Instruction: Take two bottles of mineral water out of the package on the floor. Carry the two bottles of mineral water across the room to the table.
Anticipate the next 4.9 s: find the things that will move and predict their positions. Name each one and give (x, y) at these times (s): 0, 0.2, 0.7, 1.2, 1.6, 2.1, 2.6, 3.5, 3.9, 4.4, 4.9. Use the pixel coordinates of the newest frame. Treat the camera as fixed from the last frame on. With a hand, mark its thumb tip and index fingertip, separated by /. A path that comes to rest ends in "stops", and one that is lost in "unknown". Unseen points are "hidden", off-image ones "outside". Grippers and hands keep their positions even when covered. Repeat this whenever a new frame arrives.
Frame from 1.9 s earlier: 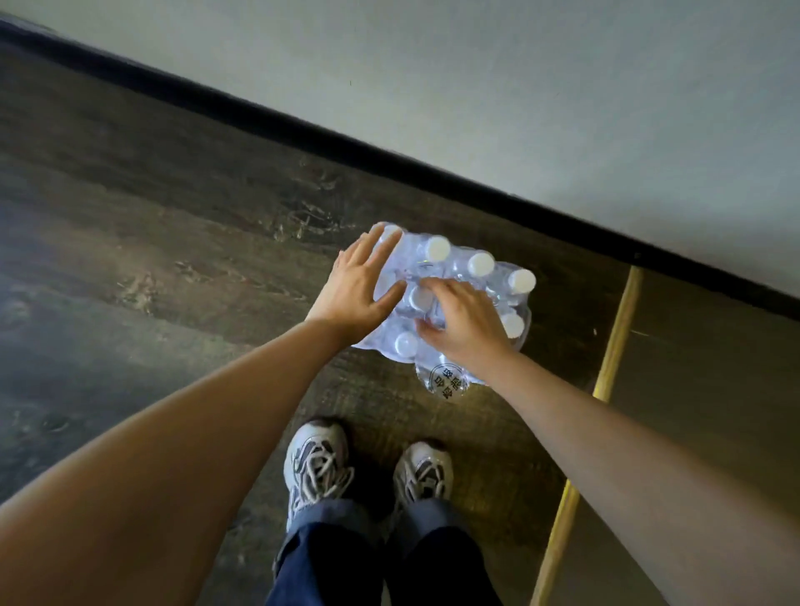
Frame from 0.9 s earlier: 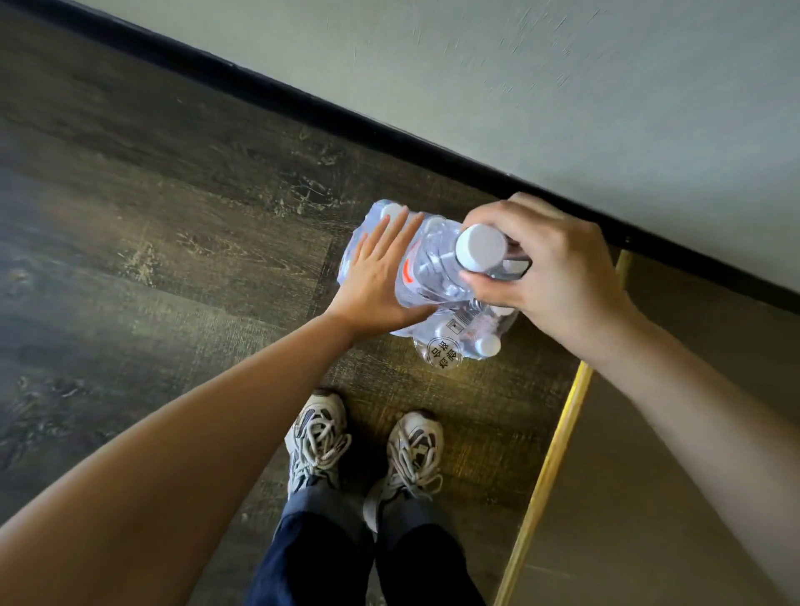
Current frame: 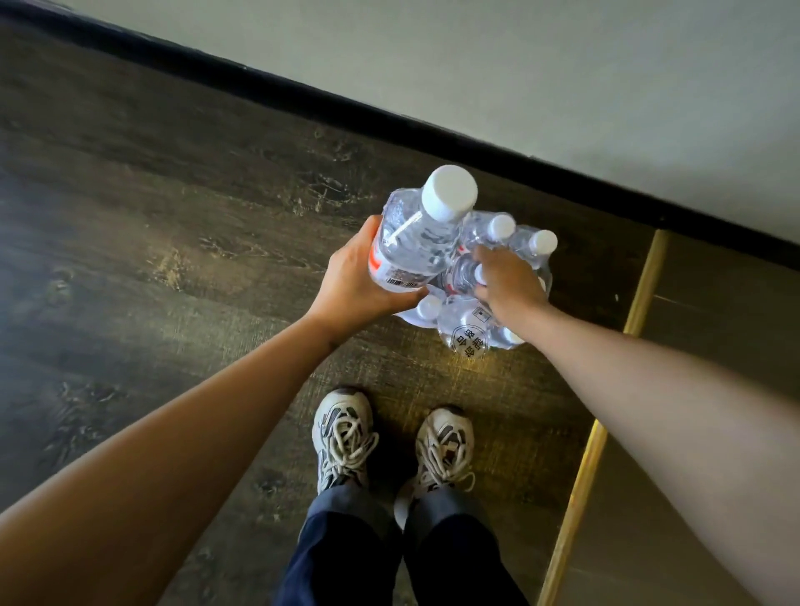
clear water bottle with white cap and red-white label: (411, 244) (440, 238) (555, 247) (537, 239) (515, 227) hidden hidden hidden hidden hidden hidden
clear water bottle with white cap and red-white label: (465, 276) (488, 272) (592, 295) (574, 292) (563, 273) outside hidden hidden hidden hidden hidden
left hand: (431, 289)/(402, 230) (449, 291)/(425, 224) (551, 310)/(526, 225) (545, 304)/(513, 238) (527, 296)/(495, 237) (159, 54)/outside unknown
right hand: (483, 277)/(477, 252) (510, 277)/(510, 248) (635, 295)/(638, 256) (546, 322)/(600, 252) (527, 315)/(556, 266) outside unknown

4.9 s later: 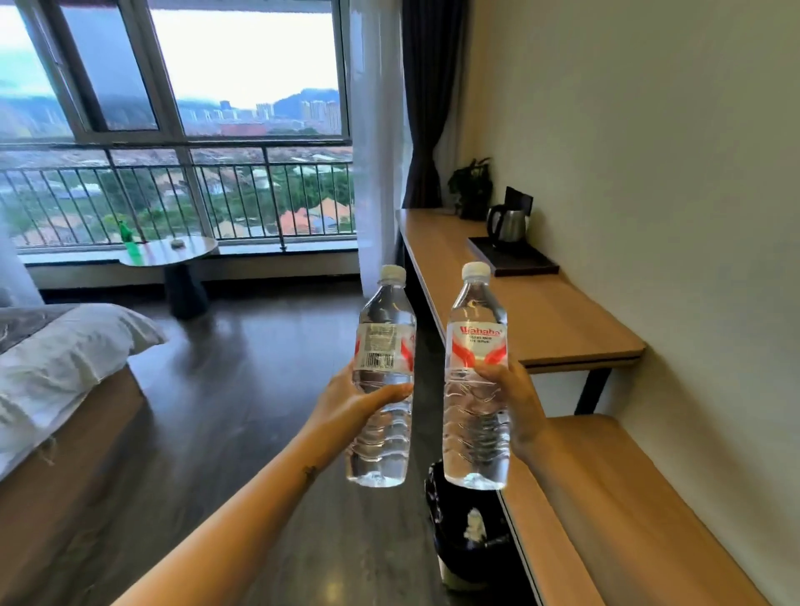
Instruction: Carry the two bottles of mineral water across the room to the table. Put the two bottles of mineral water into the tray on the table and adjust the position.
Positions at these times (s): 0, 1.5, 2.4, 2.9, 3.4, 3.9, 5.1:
clear water bottle with white cap and red-white label: (384, 381) (410, 179) (513, 202) (542, 236) (548, 243) (536, 226) (535, 228)
clear water bottle with white cap and red-white label: (476, 380) (433, 179) (513, 206) (546, 237) (555, 246) (542, 231) (542, 233)
left hand: (414, 388)/(397, 369) (413, 179)/(417, 181) (508, 200)/(524, 204) (536, 242)/(546, 237) (540, 250)/(551, 240) (548, 217)/(554, 214) (545, 221)/(555, 218)
right hand: (471, 368)/(460, 357) (431, 173)/(432, 177) (514, 201)/(522, 204) (537, 240)/(553, 235) (542, 247)/(568, 244) (554, 222)/(560, 218) (552, 223)/(562, 223)

